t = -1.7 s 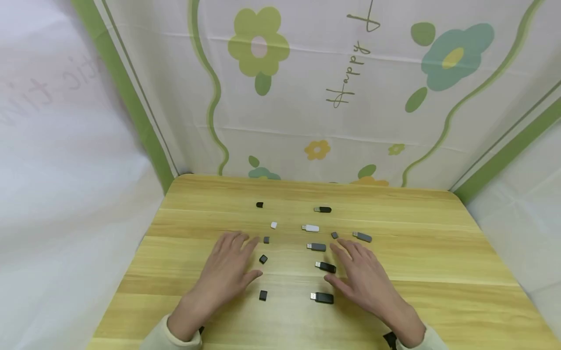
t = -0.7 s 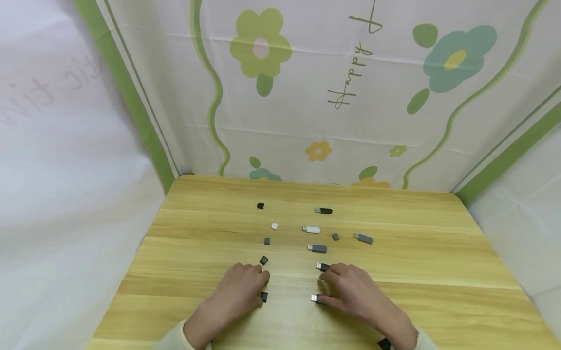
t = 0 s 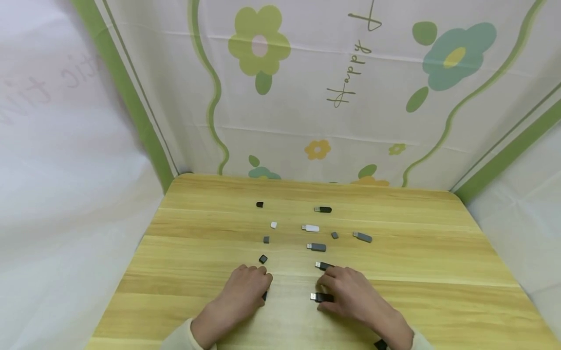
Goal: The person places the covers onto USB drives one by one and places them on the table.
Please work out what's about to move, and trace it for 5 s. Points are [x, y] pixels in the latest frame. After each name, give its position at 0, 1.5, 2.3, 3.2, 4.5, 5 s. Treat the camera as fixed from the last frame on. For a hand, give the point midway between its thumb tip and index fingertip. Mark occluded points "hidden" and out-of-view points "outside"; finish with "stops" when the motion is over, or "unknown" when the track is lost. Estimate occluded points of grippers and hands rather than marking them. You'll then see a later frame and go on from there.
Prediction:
large black USB drive: [323, 297] [314, 285] [304, 279] [299, 278] stops
square black USB cap: [264, 296] [271, 281] [280, 278] [284, 278] [288, 277] [289, 278]
left hand: [262, 300] [270, 288] [279, 283] [284, 283] stops
right hand: [320, 303] [315, 291] [304, 285] [300, 282] stops

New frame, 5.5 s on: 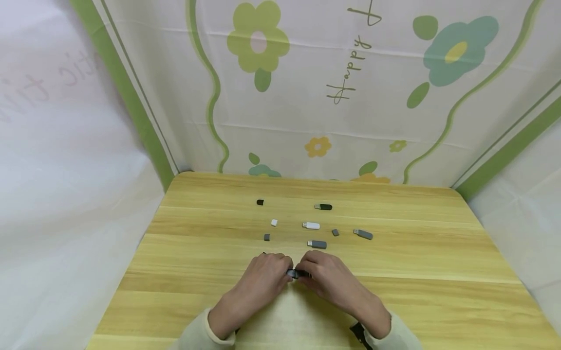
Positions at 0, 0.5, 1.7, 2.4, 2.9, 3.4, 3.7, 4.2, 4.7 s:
large black USB drive: [300, 274] [300, 273] [299, 276] [296, 283] [295, 286] stops
square black USB cap: [291, 274] [292, 272] [290, 276] [287, 283] [287, 286] stops
left hand: [289, 280] [292, 278] [284, 279] [283, 289] [280, 290] [278, 288] [277, 288] [274, 280] [262, 270]
right hand: [298, 279] [299, 278] [297, 282] [294, 290] [296, 290] [296, 291] [296, 293] [308, 273] [323, 266]

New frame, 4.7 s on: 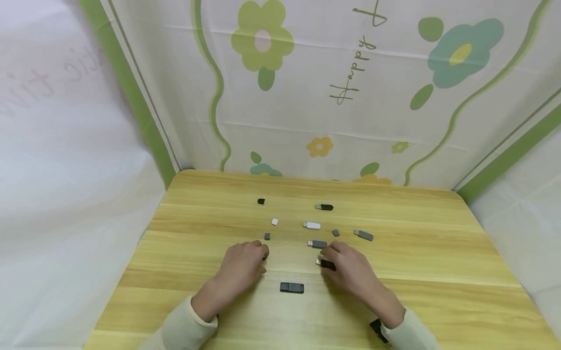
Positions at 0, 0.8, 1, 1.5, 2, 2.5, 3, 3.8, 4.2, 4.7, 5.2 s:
black USB drive: [326, 263] [326, 263] [326, 263] [325, 263] [325, 263] [325, 264] [324, 264] [320, 261] [314, 259] [308, 258] [305, 257]
small black USB cap: hidden [265, 256] [265, 256] [266, 255] [267, 255] [268, 255] [271, 253] [277, 254] [281, 254] [284, 255] [286, 256]
left hand: [263, 270] [260, 261] [260, 260] [260, 259] [262, 261] [264, 262] [267, 261] [275, 261] [280, 262] [284, 261] [287, 262]
right hand: [323, 266] [328, 268] [327, 268] [327, 269] [326, 269] [326, 269] [326, 269] [322, 267] [316, 264] [310, 263] [306, 263]

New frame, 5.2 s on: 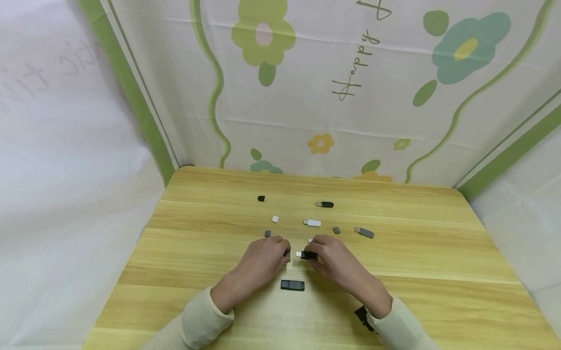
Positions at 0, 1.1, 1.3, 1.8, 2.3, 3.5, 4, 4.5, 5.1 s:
right hand: [307, 261] [303, 263] [303, 263] [301, 263] [301, 264] [298, 263] [298, 256] [297, 257] [295, 265]

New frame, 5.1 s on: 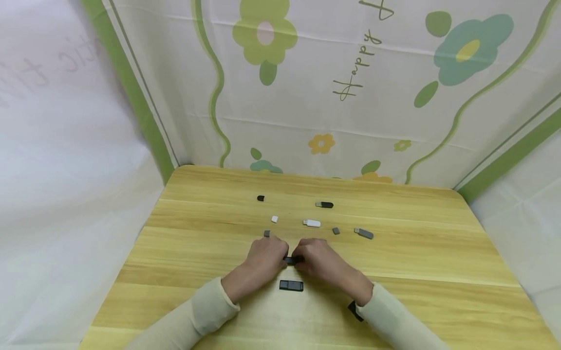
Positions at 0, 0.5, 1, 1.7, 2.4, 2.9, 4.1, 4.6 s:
left hand: [282, 264] [281, 265] [282, 270] [270, 243] [263, 239] [265, 238] [266, 235] [269, 234]
right hand: [294, 265] [294, 266] [293, 264] [310, 245] [316, 246] stops

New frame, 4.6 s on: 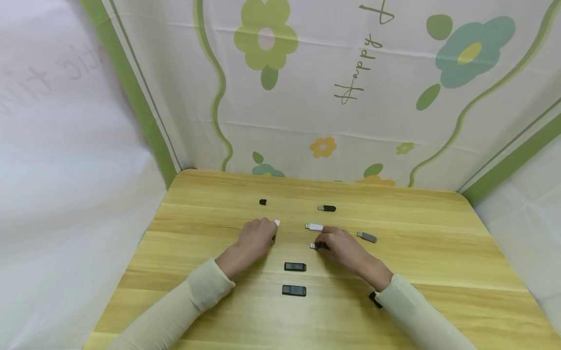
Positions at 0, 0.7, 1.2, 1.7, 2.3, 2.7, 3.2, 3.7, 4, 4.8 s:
gray USB drive: [319, 246] [315, 245] [312, 245] [306, 244] [303, 245] stops
gray USB cap: [273, 238] [277, 239] [283, 240] [286, 241] [290, 244] stops
left hand: [271, 238] [276, 244] [281, 245] [283, 247] [289, 249] stops
right hand: [318, 250] [314, 249] [310, 249] [304, 250] [302, 250] [301, 250] [300, 250] [296, 251] stops

